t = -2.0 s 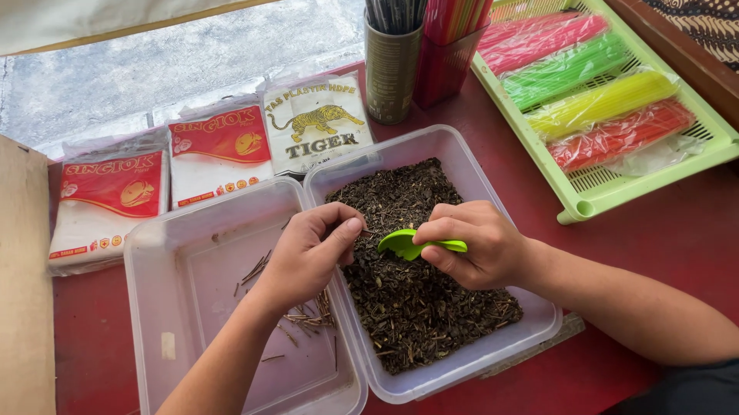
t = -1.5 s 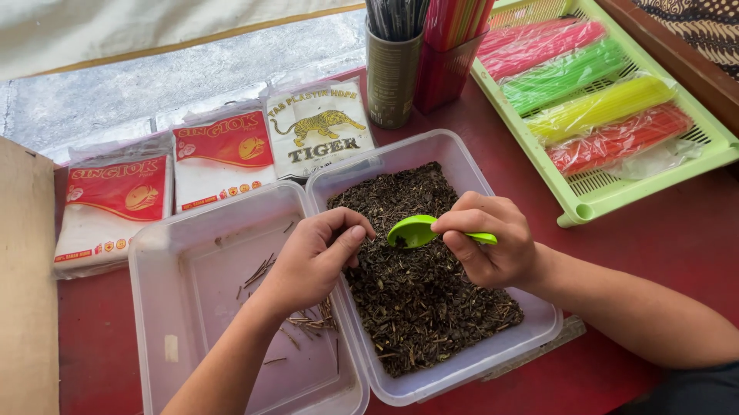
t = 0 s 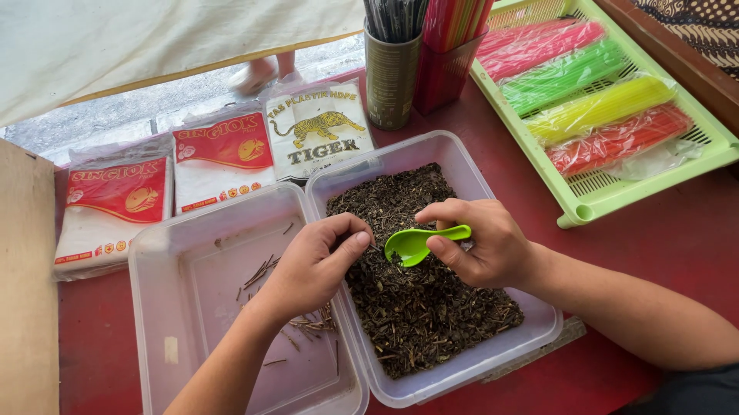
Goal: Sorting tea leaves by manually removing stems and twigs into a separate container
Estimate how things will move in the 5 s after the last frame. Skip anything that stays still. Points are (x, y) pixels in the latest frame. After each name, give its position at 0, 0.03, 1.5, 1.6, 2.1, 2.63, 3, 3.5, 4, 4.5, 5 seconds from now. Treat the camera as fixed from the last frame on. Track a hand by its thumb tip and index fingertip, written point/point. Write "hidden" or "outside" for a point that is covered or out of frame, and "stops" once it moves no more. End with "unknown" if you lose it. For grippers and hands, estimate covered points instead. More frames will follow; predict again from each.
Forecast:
green plastic spoon: (420, 241) (420, 240) (424, 237) (425, 238) (428, 229) (429, 227) (429, 227) (430, 227) (431, 224) (432, 227) (429, 221)
left hand: (367, 230)/(378, 246) (367, 230)/(377, 247) (368, 232)/(368, 255) (367, 230)/(367, 255) (369, 231)/(371, 249) (369, 231)/(371, 248) (369, 232)/(369, 252) (365, 230)/(365, 255) (367, 234)/(373, 245) (365, 232)/(365, 254) (345, 256)/(333, 272)
right hand: (430, 233)/(417, 221) (431, 233)/(416, 220) (444, 227)/(426, 229) (444, 226)/(427, 229) (452, 217)/(436, 220) (456, 207)/(439, 212) (457, 206)/(439, 212) (456, 207)/(440, 214) (461, 203)/(443, 209) (453, 202)/(440, 213) (451, 198)/(437, 208)

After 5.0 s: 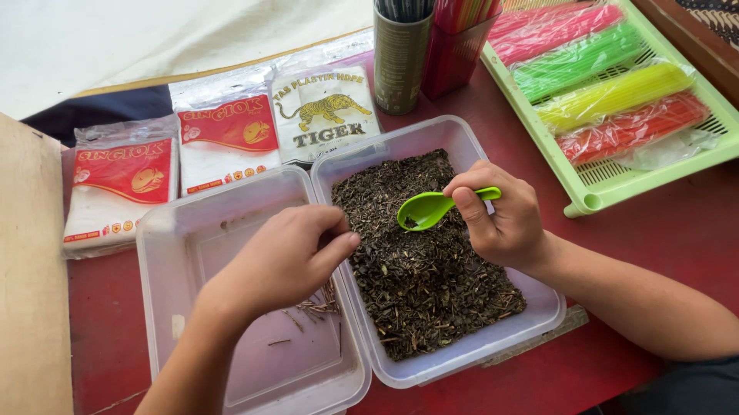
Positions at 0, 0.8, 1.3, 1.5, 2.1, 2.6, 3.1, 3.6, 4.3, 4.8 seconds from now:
green plastic spoon: (436, 206) (446, 167) (444, 162) (429, 152) (445, 160) (459, 179) (441, 159) (447, 179) (451, 192) (456, 197)
left hand: (351, 239)/(339, 255) (352, 245)/(348, 241) (358, 237)/(352, 230) stops
right hand: (459, 183)/(445, 193) (457, 163)/(455, 162) (453, 155)/(450, 155) (442, 154)/(434, 150) (451, 159)/(450, 155) (457, 166)/(466, 166) (451, 150)/(449, 153) (442, 172)/(449, 174) (444, 183)/(451, 185) (441, 189)/(459, 192)

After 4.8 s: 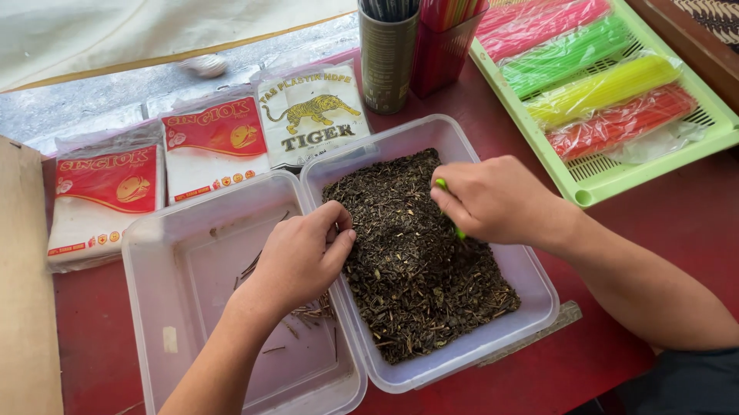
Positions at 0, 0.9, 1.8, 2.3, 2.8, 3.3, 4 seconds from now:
green plastic spoon: (447, 198) (427, 171) (432, 148) (428, 167) (424, 155) (392, 161) (388, 177)
right hand: (432, 191)/(450, 193) (420, 170)/(423, 171) (434, 142)/(442, 140) (423, 161)/(430, 163) (425, 167)/(428, 165) (409, 168)/(396, 162) (404, 179)/(387, 174)

